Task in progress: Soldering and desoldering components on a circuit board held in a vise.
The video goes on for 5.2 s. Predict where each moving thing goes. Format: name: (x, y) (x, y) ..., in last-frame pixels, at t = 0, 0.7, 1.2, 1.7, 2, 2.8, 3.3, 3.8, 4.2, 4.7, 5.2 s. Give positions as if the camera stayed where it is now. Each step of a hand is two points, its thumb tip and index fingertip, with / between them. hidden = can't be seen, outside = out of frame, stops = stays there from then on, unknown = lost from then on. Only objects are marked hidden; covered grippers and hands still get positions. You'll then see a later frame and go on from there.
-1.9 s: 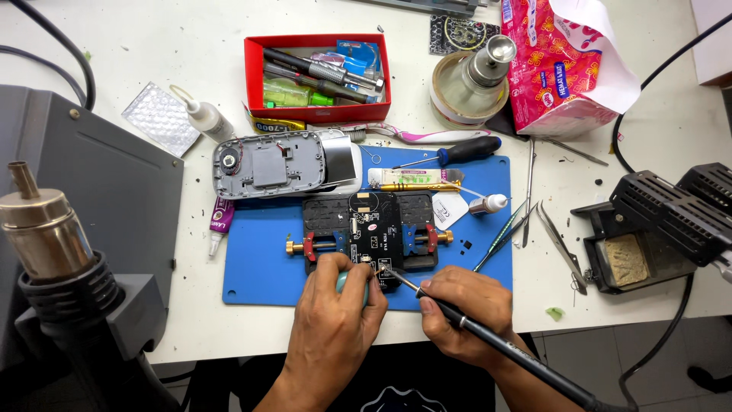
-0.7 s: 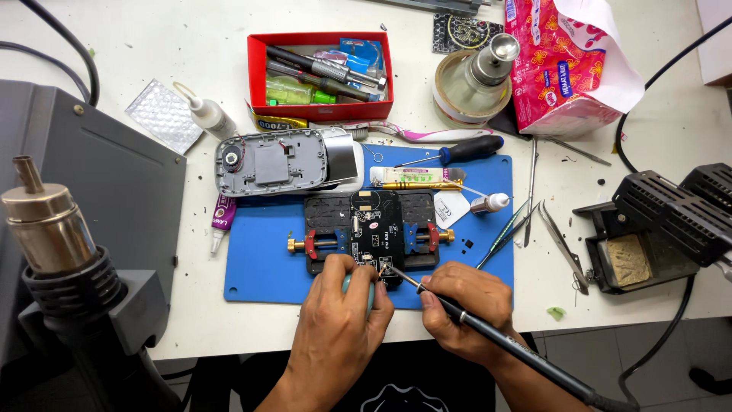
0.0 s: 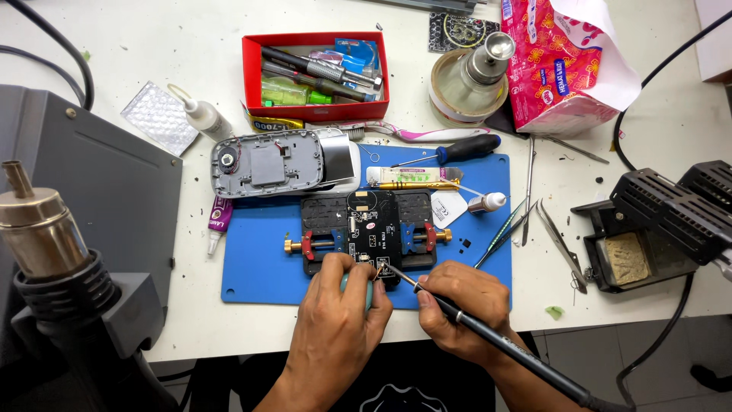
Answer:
black soldering iron: (491, 335) (488, 337) (489, 336) (489, 337) (488, 337) (518, 324) (519, 329) (508, 335) (502, 334) (491, 342) (490, 344)
teal desoldering wick spool: (357, 292) (362, 298) (364, 297) (364, 298) (363, 299) (343, 297) (347, 298) (356, 297) stops
left hand: (379, 284)/(373, 275) (379, 289)/(370, 259) (380, 289)/(373, 260) (380, 291)/(373, 260) (379, 293)/(372, 261) (360, 285)/(348, 266) (369, 289)/(363, 275) (379, 292)/(373, 282) (377, 291)/(372, 283) (377, 293)/(371, 281) (374, 293)/(371, 272)
right hand: (419, 291)/(421, 290) (420, 294)/(419, 292) (422, 292)/(421, 291) (420, 294)/(419, 292) (418, 293)/(419, 293) (446, 288)/(444, 280) (446, 293)/(443, 285) (436, 298)/(433, 294) (428, 297)/(427, 294) (424, 300)/(423, 298) (424, 301)/(423, 301)

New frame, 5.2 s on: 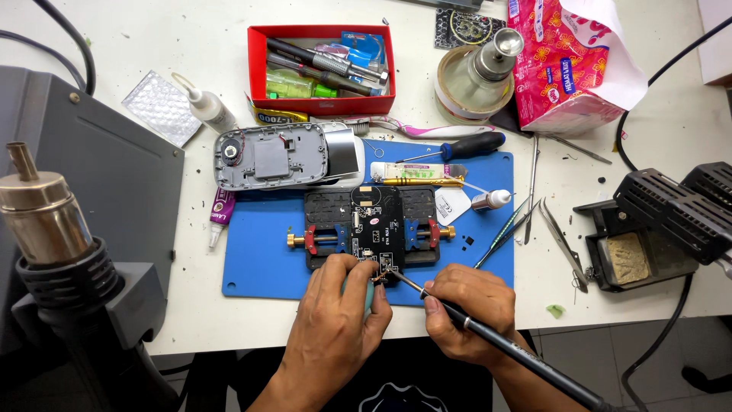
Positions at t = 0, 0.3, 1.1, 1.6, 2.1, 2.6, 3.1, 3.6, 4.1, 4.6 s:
teal desoldering wick spool: (360, 294) (360, 292) (354, 285) (349, 279) (352, 278) (351, 281) (358, 295) (366, 305) (366, 302) (370, 307)
left hand: (378, 288)/(375, 267) (375, 285)/(372, 260) (374, 280)/(371, 270) (372, 278)/(366, 281) (375, 274)/(368, 280) (375, 283)/(373, 264) (377, 296)/(374, 282) (383, 302)/(380, 276) (380, 298)/(377, 267) (388, 302)/(384, 268)

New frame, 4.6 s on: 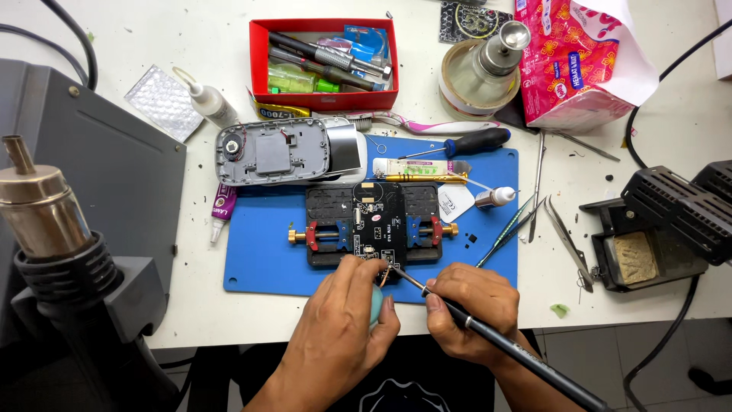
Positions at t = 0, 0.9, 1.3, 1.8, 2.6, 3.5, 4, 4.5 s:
black soldering iron: (495, 338) (490, 339) (493, 339) (519, 334) (518, 330) (507, 337) (503, 337) (497, 339)
teal desoldering wick spool: (372, 304) (372, 310) (375, 310) (357, 304) (343, 298) (369, 300) hidden hidden
left hand: (389, 300)/(386, 266) (390, 307)/(389, 271) (395, 309)/(392, 271) (378, 299)/(368, 259) (362, 291)/(356, 261) (387, 289)/(387, 277) (382, 290)/(378, 284) (381, 292)/(382, 271)
right hand: (431, 293)/(429, 293) (428, 295)/(426, 295) (431, 295)/(429, 295) (457, 292)/(452, 283) (444, 289)/(441, 282) (437, 294)/(435, 291) (432, 294)/(431, 291) (431, 292)/(429, 293)

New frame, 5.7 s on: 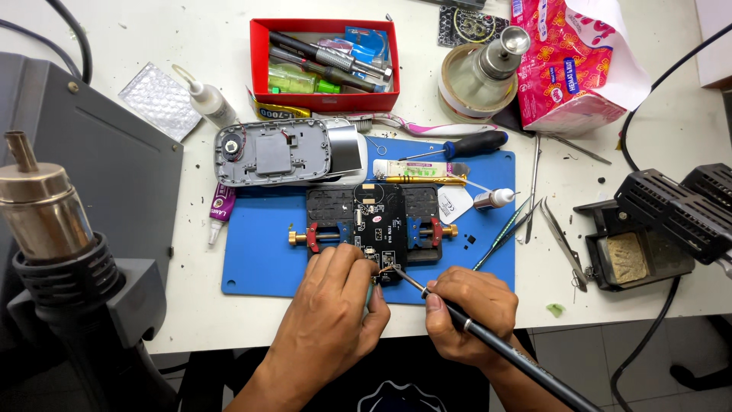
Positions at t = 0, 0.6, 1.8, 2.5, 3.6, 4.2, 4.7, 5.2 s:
black soldering iron: (489, 340) (489, 341) (528, 328) (525, 327) (526, 269) (538, 276) (516, 299) (509, 304)
teal desoldering wick spool: (365, 296) (364, 297) (361, 298) (343, 286) (348, 282) (322, 273) (323, 279) (330, 283)
small flux bottle with white cap: (494, 199) (494, 199) (494, 199) (494, 199) (494, 199) (499, 225) (435, 268) (432, 269)
left hand: (373, 289)/(370, 281) (376, 293)/(376, 279) (378, 296)/(376, 276) (361, 281)/(353, 255) (369, 276)/(361, 246) (345, 262)/(331, 230) (346, 272)/(330, 239) (353, 274)/(340, 241)
right hand: (433, 294)/(430, 296) (432, 294)/(429, 296) (456, 286)/(451, 281) (451, 287)/(448, 283) (479, 224)/(517, 203) (483, 236)/(506, 215) (451, 281)/(447, 256) (446, 281)/(445, 255)

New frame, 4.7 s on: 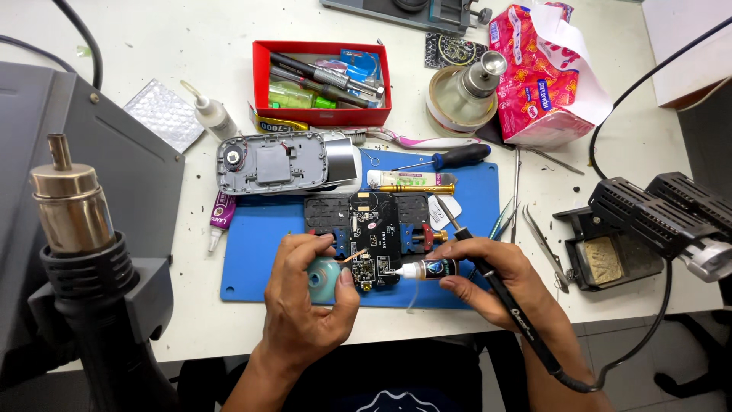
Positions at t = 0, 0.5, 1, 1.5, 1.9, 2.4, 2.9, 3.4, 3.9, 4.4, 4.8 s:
black soldering iron: (503, 295) (497, 301) (492, 300) (494, 299) (516, 279) (515, 264) (509, 264) (522, 267) (507, 254) (507, 257) (613, 283)
teal desoldering wick spool: (323, 280) (330, 283) (330, 283) (331, 282) (331, 282) (333, 280) (346, 283) (449, 269) (418, 274) (374, 284) (351, 292)
small flux bottle with white cap: (428, 269) (425, 271) (425, 270) (425, 269) (448, 242) (464, 210) (462, 210) (486, 212) (493, 201) (481, 211) (486, 209)
left hand: (344, 274)/(329, 241) (351, 276)/(339, 243) (350, 276)/(340, 243) (350, 276)/(340, 242) (353, 274)/(341, 240) (355, 274)/(345, 240) (368, 276)/(361, 241) (470, 266)/(477, 220) (440, 269)/(438, 251) (397, 275)/(395, 262) (376, 281)/(371, 263)
right hand: (443, 281)/(438, 257) (438, 282)/(437, 256) (436, 281)/(434, 258) (437, 281)/(434, 257) (459, 259)/(474, 236) (467, 230)/(485, 214) (466, 230)/(485, 217) (476, 235)/(505, 213) (474, 217)/(495, 201) (470, 225)/(496, 213) (618, 274)/(592, 213)

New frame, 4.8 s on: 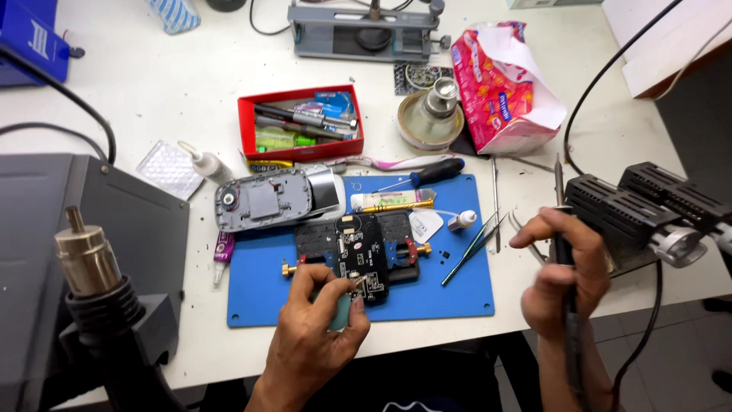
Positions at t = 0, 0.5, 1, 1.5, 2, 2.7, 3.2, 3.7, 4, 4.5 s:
black soldering iron: (566, 280) (491, 327) (495, 328) (488, 329) (484, 329) (466, 346) (465, 345) (475, 346) (475, 344) (471, 341)
teal desoldering wick spool: (337, 311) (344, 318) (358, 313) (361, 314) (359, 316) hidden hidden hidden hidden hidden
left hand: (359, 299)/(353, 284) (363, 311)/(352, 298) (382, 313)/(368, 293) (382, 312)/(370, 296) (380, 312)/(369, 299) (378, 310)/(362, 311) (377, 308)/(361, 313) (376, 308)/(360, 316) stops
right hand: (563, 272)/(545, 217) (435, 298)/(428, 275) (427, 313)/(425, 302) (421, 307)/(418, 299) (417, 307)/(415, 299) (409, 311)/(411, 309) (409, 312)/(409, 312) (416, 313)/(416, 309) (413, 314)/(413, 310) (409, 310)/(409, 308)

